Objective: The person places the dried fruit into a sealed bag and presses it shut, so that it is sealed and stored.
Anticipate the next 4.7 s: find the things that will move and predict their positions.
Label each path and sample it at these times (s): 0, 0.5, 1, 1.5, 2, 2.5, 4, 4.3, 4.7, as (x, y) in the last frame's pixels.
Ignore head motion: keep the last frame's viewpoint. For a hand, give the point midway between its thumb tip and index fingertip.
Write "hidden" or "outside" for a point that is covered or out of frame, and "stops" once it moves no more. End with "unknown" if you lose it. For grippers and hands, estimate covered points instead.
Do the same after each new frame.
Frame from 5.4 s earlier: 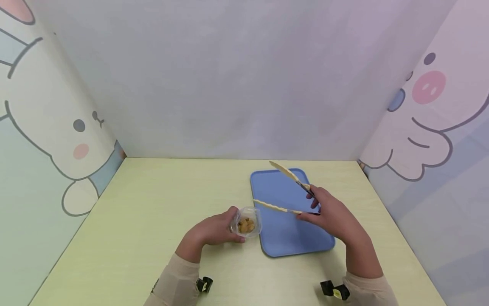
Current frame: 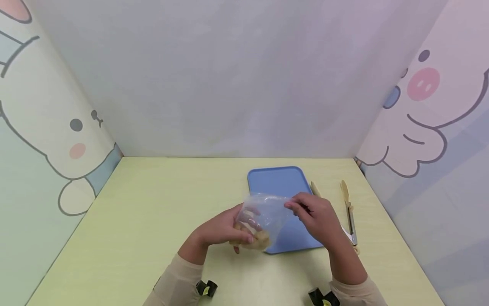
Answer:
clear zip bag of dried fruit: (262, 222) (265, 217) (269, 213) (269, 212) (269, 217) (267, 223) (251, 213) (250, 215) (252, 220)
left hand: (257, 230) (256, 235) (254, 233) (253, 231) (256, 228) (260, 218) (228, 192) (223, 193) (239, 200)
right hand: (289, 211) (299, 205) (303, 200) (303, 202) (300, 206) (294, 214) (266, 243) (267, 242) (268, 224)

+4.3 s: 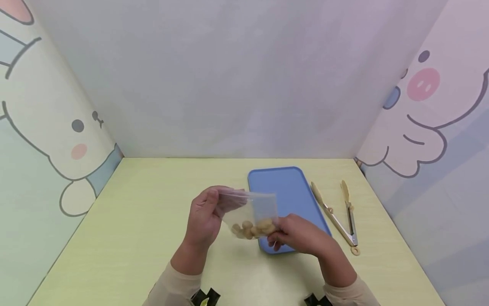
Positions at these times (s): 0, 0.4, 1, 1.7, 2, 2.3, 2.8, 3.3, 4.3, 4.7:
clear zip bag of dried fruit: (251, 215) (252, 220) (262, 226) (265, 238) (259, 255) (261, 256) (261, 253) stops
left hand: (224, 193) (239, 201) (240, 217) (237, 239) (240, 244) (245, 241) (246, 238) (251, 236) (257, 234) (262, 234)
right hand: (267, 242) (269, 224) (291, 218) (292, 232) (288, 239) (282, 239) (279, 237) (279, 237) (270, 234) (266, 234)

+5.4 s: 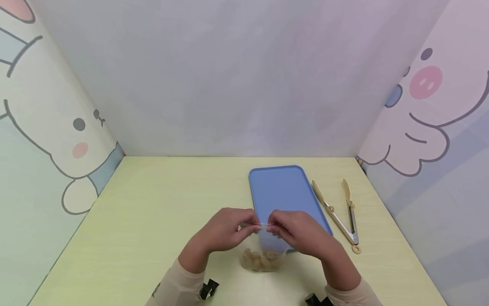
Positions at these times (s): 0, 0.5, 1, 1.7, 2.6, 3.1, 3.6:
clear zip bag of dried fruit: (263, 248) (263, 245) (264, 243) (264, 243) (242, 230) (237, 212) hidden
left hand: (259, 232) (250, 228) (244, 226) (239, 227) (222, 211) (218, 188) unknown
right hand: (270, 233) (280, 230) (286, 228) (292, 229) (267, 208) (254, 187) unknown

